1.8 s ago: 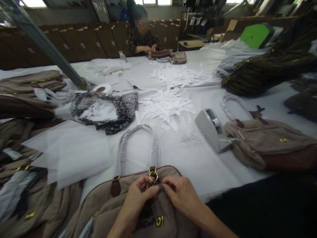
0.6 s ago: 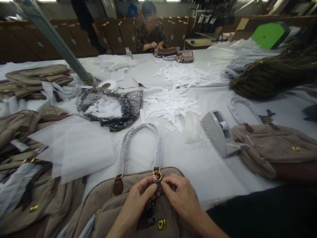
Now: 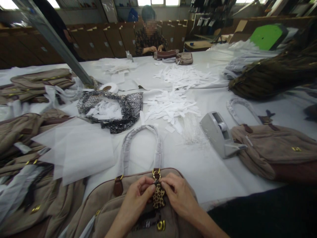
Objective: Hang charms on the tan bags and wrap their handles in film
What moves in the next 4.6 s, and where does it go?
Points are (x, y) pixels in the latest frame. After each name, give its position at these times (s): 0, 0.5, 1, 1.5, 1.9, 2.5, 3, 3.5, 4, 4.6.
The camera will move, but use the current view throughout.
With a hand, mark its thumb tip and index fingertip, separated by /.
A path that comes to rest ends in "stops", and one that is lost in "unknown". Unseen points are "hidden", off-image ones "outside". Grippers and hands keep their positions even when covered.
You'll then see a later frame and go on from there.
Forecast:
leopard-print charm with tassel: (158, 196) (157, 193) (155, 193) (158, 192) (160, 193) (160, 190) (165, 190) (163, 190) (165, 187) (163, 186)
left hand: (156, 184)/(157, 186) (153, 181)/(155, 182) (149, 178)/(153, 180) (158, 178)/(159, 176) (159, 181)/(159, 176) (158, 173)/(156, 176) (149, 166)/(149, 172) (151, 165)/(153, 170) (152, 175)/(158, 170) (152, 171)/(160, 167)
right hand: (163, 183)/(157, 186) (167, 181)/(160, 179) (161, 180)/(156, 179) (163, 173)/(161, 174) (169, 177)/(162, 177) (166, 175)/(160, 178) (161, 166)/(157, 165) (155, 169)/(155, 172) (161, 171)/(163, 174) (161, 169)/(161, 173)

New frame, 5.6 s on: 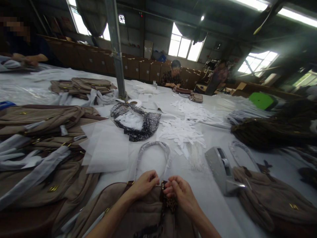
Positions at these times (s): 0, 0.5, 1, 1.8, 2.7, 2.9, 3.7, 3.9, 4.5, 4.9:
tan handbag with wrapped handles: (139, 214) (139, 214) (139, 214) (139, 214) (139, 214) (139, 214) (134, 230) stops
leopard-print charm with tassel: (170, 202) (167, 187) (168, 193) (169, 196) (165, 196) (164, 197) (161, 209) (164, 210) (164, 214) (163, 218)
left hand: (161, 178)/(160, 182) (165, 175)/(163, 173) unknown
right hand: (173, 179)/(171, 180) (168, 176)/(166, 173) (169, 177)/(169, 180) (167, 180)/(167, 182) (166, 181)/(164, 186) (166, 180)/(164, 184) (175, 196)/(173, 187) (172, 196)/(170, 190) (174, 207)/(168, 210) (171, 206)/(165, 213)

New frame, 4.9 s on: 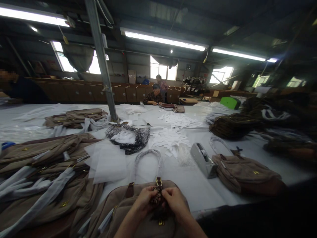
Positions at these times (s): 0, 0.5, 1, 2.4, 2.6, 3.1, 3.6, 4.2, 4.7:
leopard-print charm with tassel: (158, 200) (158, 199) (161, 200) (159, 198) (159, 198) (172, 196) (164, 198) (165, 197) (161, 198)
white translucent wrapping sheet: (110, 163) (110, 163) (110, 163) (112, 164) (123, 205) (147, 213) (157, 214) (159, 210) (160, 215)
left hand: (161, 191)/(160, 190) (162, 188)/(163, 193) (162, 188)/(161, 191) (103, 163)/(106, 157) (113, 193)/(121, 179) (132, 224)/(142, 206) (155, 200)/(164, 203) (158, 188)/(166, 194) unknown
right hand: (162, 188)/(160, 197) (161, 194)/(158, 189) (161, 186)/(161, 197) (159, 192)/(159, 193) (160, 189)/(160, 192) (165, 182)/(164, 187) (163, 185)/(161, 190) (163, 186)/(162, 187) (162, 194)/(163, 193)

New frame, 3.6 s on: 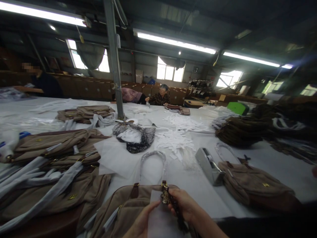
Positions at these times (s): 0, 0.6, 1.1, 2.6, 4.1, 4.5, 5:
white translucent wrapping sheet: (162, 218) (164, 214) (165, 218) (177, 215) (170, 223) (164, 220) (159, 215)
left hand: (161, 203)/(170, 207) (164, 191)/(172, 198) unknown
right hand: (168, 189)/(167, 193) (168, 189)/(167, 190) (168, 198)/(168, 197) (183, 197)/(183, 198) (179, 228)/(182, 210) outside/(170, 213) (164, 189)/(165, 198)

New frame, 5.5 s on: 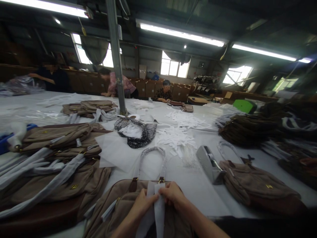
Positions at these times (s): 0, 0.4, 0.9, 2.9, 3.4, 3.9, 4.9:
white translucent wrapping sheet: (155, 210) (157, 210) (160, 208) hidden hidden (157, 196) (161, 206)
right hand: (160, 191)/(161, 194) (161, 190)/(159, 195) (161, 187)/(160, 193) (224, 161)/(223, 167) (224, 167)/(224, 171) (228, 188)/(229, 194) (161, 188)/(165, 194)

